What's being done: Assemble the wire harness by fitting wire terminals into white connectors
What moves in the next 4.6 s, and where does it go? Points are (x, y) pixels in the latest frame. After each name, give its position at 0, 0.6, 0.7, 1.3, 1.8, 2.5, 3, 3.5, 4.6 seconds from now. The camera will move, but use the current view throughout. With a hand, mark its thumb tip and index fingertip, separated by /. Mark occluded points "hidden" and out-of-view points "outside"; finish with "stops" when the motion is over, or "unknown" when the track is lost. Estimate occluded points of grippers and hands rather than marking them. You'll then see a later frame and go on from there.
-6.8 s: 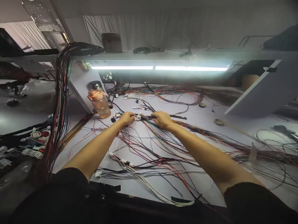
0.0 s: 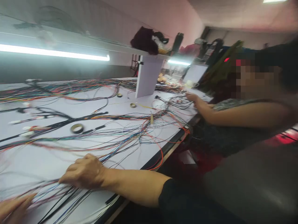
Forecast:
loose multicolored wire harness with white and red connectors: (79, 182) (63, 199) (58, 207) (51, 212) (62, 206) outside (50, 221) (50, 220) outside
right hand: (67, 179)/(67, 177) (27, 208)/(31, 203) (25, 209)/(31, 206) (25, 218)/(28, 217) (33, 209)/(36, 207) outside outside outside outside

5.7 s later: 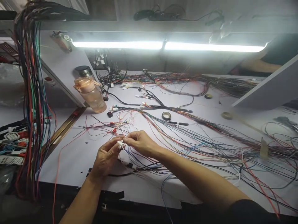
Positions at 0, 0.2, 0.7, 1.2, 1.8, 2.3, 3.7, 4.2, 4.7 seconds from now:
loose multicolored wire harness with white and red connectors: (151, 166) (152, 163) (155, 162) (155, 161) (155, 162) (156, 160) (155, 161) (158, 159) (158, 159)
black-taped multicolored wire harness with white connectors: (161, 108) (161, 108) (162, 108) (159, 108) (161, 107) (160, 109) (155, 110) (154, 111) (154, 113)
left hand: (119, 145)/(120, 140) (116, 143)/(118, 138) (109, 144)/(110, 139) (109, 143)/(109, 140) (109, 144)/(110, 141) (111, 145)/(110, 141) (111, 144)/(110, 142) (111, 143)/(111, 141) (112, 142)/(112, 141)
right hand: (122, 141)/(125, 147) (133, 134)/(135, 139) (163, 109)/(162, 108) (153, 107)/(153, 106) (154, 103)/(154, 104) (154, 103)/(153, 103) (143, 97)/(143, 98) (142, 105)/(142, 107) (142, 115)/(143, 115)

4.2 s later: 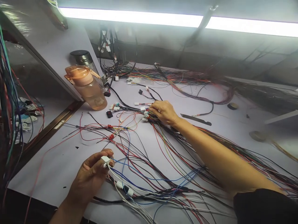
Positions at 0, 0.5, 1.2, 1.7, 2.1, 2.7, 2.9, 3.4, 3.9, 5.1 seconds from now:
loose multicolored wire harness with white and red connectors: (163, 190) (163, 191) (159, 194) stops
black-taped multicolored wire harness with white connectors: (163, 116) (164, 119) (166, 126) (168, 123) stops
left hand: (104, 161)/(105, 155) (104, 158)/(105, 154) (114, 162)/(112, 153) (139, 135)/(139, 128) (149, 131)/(147, 126) (148, 131)/(146, 125) (147, 131)/(144, 124) (147, 131)/(145, 123) stops
right hand: (149, 109)/(150, 111) (148, 121)/(149, 121) (152, 128)/(148, 130) (153, 127)/(148, 129) (153, 126)/(151, 122) (154, 125)/(153, 125) stops

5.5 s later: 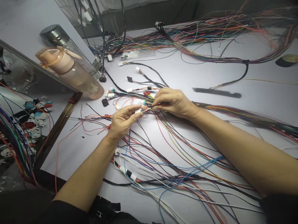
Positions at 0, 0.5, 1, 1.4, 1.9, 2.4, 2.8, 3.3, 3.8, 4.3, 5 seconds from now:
left hand: (142, 115)/(141, 106) (141, 114)/(141, 106) (142, 115)/(142, 108) (141, 115)/(142, 108) (140, 113)/(142, 107) (141, 114)/(141, 106) (140, 114)/(141, 107) (138, 110)/(141, 109) (137, 108)/(141, 115) (140, 113)/(140, 107) (137, 110)/(141, 111)

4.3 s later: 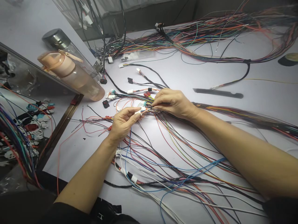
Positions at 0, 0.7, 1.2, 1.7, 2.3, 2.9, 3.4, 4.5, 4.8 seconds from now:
loose multicolored wire harness with white and red connectors: (165, 180) (165, 180) (165, 180) (165, 180) (156, 177) (147, 199) (144, 201) (169, 187) (169, 187)
black-taped multicolored wire harness with white connectors: (167, 105) (167, 105) (174, 104) stops
left hand: (141, 114)/(141, 109) (138, 111)/(141, 113) (141, 114)/(143, 110) (103, 149)/(109, 143) (116, 158)/(120, 150) (96, 211)/(95, 195) (86, 220)/(92, 198) (88, 206)/(91, 186) (88, 202)/(91, 183)
right hand: (154, 108)/(152, 107) (154, 108)/(152, 108) (155, 121)/(152, 115) (156, 200)/(153, 192) (144, 201)/(140, 195) (139, 218)/(134, 210) outside/(133, 219) (205, 213)/(200, 204) outside

